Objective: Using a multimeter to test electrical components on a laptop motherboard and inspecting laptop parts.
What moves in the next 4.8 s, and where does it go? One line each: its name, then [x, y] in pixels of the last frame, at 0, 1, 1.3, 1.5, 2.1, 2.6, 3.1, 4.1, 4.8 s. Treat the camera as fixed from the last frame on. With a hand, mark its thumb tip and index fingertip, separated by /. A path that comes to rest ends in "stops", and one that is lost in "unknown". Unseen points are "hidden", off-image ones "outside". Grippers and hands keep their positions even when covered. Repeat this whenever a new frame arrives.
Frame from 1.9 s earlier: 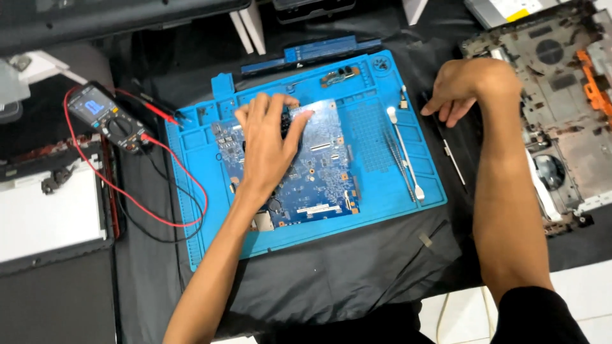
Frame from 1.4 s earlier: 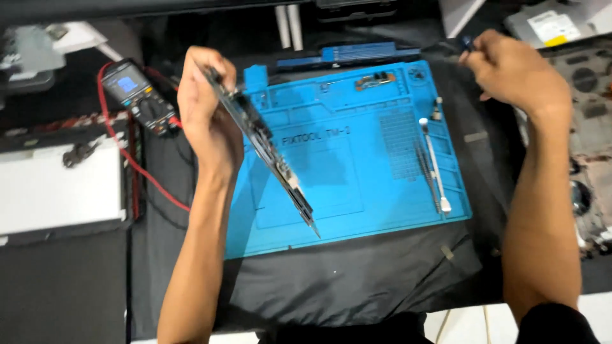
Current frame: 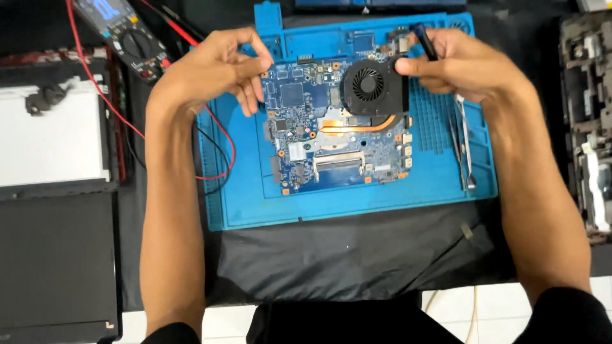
blue laptop motherboard: [337, 124] [342, 141] stops
black cooling fan with copper heat pipe: [371, 90] [373, 106] stops
dark blue screwdriver: [432, 57] [379, 89] [353, 106] [350, 110] [339, 128] [337, 121] [336, 122] [343, 109] [405, 86]
left hand: [271, 64]/[267, 67] [289, 99]/[303, 84] [299, 120]/[318, 108] [312, 132]/[333, 121] [334, 147]/[325, 125] [331, 137]/[356, 121] [329, 142]/[349, 128] [336, 145]/[352, 127] [346, 116]/[372, 92]
right hand: [402, 68]/[404, 60] [375, 92]/[403, 61] [358, 107]/[390, 79] [353, 116]/[383, 82] [347, 138]/[360, 118] [353, 121]/[371, 105] [350, 122]/[366, 105] [357, 119]/[377, 91] [421, 75]/[443, 36]

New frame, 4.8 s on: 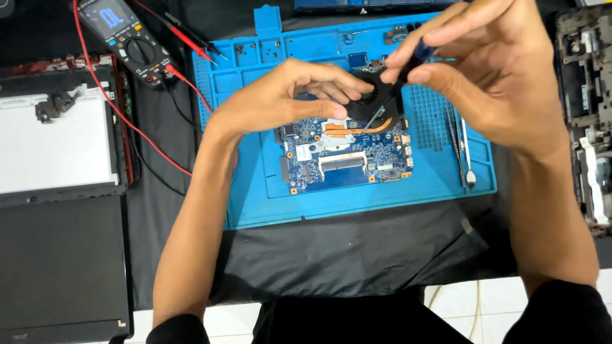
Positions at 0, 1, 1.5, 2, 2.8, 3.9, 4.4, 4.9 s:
dark blue screwdriver: [400, 81] [402, 103] [394, 113] [392, 118] [398, 116] [402, 113] [398, 100] outside
left hand: [341, 114]/[366, 88] [366, 131]/[382, 127] [373, 137]/[379, 117] [370, 139]/[390, 101] [370, 139]/[385, 103] [370, 149]/[384, 109] [370, 142]/[381, 112] [365, 122]/[363, 86]
right hand: [414, 70]/[434, 31] [391, 125]/[417, 100] [383, 145]/[402, 110] [386, 126]/[399, 105] [377, 140]/[397, 99] [387, 132]/[371, 111] [382, 121]/[364, 102] outside/[518, 7]

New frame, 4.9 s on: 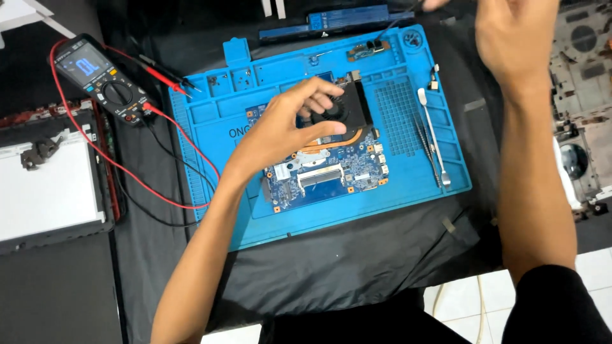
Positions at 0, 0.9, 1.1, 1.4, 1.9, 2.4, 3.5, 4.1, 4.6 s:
blue laptop motherboard: [318, 149] [318, 149] [318, 149] [318, 149] [318, 149] [318, 149] [316, 155] [291, 115] [298, 104]
black cooling fan with copper heat pipe: [339, 110] [339, 110] [339, 110] [339, 110] [339, 110] [339, 110] [341, 120] [303, 103] [307, 95]
dark blue screwdriver: [411, 10] outside outside outside outside outside stops
left hand: [344, 131]/[340, 97] [326, 115]/[325, 99] [311, 107]/[311, 95] [297, 107]/[296, 99] [295, 142]/[290, 124] [310, 160]/[295, 147] [329, 116]/[299, 97] [310, 122]/[289, 114] [316, 117]/[300, 107]
right hand: outside/[475, 13] outside outside outside [435, 302]/[395, 278] [441, 278]/[419, 246] [357, 91]/[347, 64] [343, 91]/[354, 70] [336, 93]/[343, 82]

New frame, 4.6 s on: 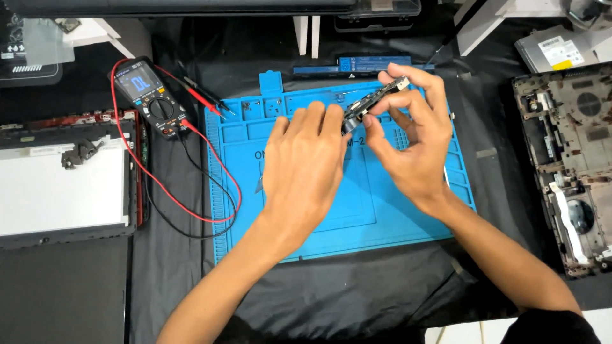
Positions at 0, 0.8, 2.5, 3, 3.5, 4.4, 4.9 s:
blue laptop motherboard: [344, 124] [338, 122] [505, 192] [528, 171] [532, 167] [524, 164] [517, 160]
black cooling fan with copper heat pipe: [356, 117] [350, 117] hidden outside outside outside outside
left hand: [346, 138]/[334, 128] [342, 135]/[327, 123] [528, 137]/[509, 137] [522, 124]/[513, 131] [523, 119]/[515, 128] [515, 117]/[511, 117] [505, 115]/[504, 112]
right hand: [366, 118]/[374, 109] [365, 123]/[377, 122] unknown

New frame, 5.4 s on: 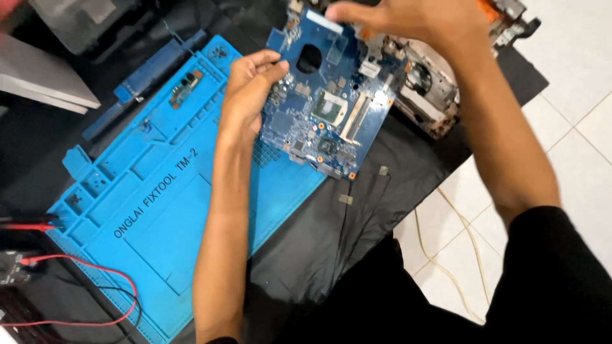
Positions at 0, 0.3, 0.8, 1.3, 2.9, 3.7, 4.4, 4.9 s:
blue laptop motherboard: [325, 97] [334, 103] [311, 112] [269, 134] [350, 2] stops
silver metal spudger: hidden hidden hidden hidden [269, 130] [277, 119] [275, 85] [275, 85]
dark metal tweezers: hidden hidden hidden hidden [288, 137] [288, 137] [282, 145] [271, 132]
left hand: [289, 62]/[287, 58] [289, 71]/[287, 66] [254, 83]/[251, 75] [195, 96]/[193, 86] [191, 178]/[182, 163] [192, 187]/[184, 173] [191, 188]/[181, 173] [185, 196]/[174, 178]

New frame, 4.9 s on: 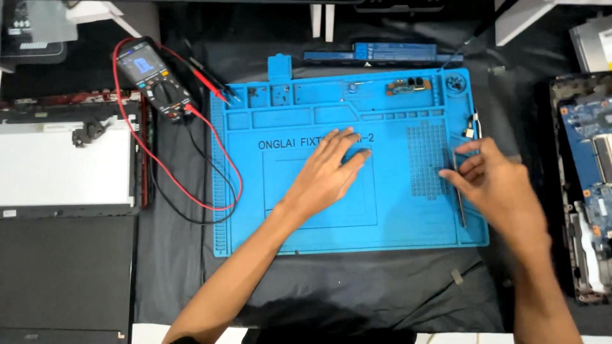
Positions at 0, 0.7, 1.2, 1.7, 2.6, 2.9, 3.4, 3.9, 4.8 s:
dark metal tweezers: [458, 189] [428, 212] [382, 247] [382, 247] [382, 247] [382, 247] [382, 247] [382, 247] hidden
digital multimeter: [155, 79] [155, 79] [151, 84] [165, 72] [200, 70] [200, 70] [200, 70] [200, 70] hidden
red and black test probes: [210, 82] [210, 82] [210, 82] [221, 64] [253, 61] [253, 61] [253, 61] [253, 61] hidden
black laptop screen assembly: [65, 280] [65, 280] [65, 280] [65, 280] [65, 280] [82, 269] [60, 333] [72, 234] [304, 102]
left hand: [356, 170]/[365, 153] [327, 153]/[330, 138] [100, 117]/[81, 106] [98, 115]/[73, 102] outside outside outside outside/[23, 338] [270, 184]/[272, 167]
right hand: [446, 173]/[465, 153] [487, 143]/[496, 131] [186, 122]/[186, 101] [185, 91]/[183, 68] [97, 320]/[96, 309] [91, 325]/[97, 309] [115, 319]/[116, 303] [176, 217]/[173, 188] [476, 105]/[478, 90]

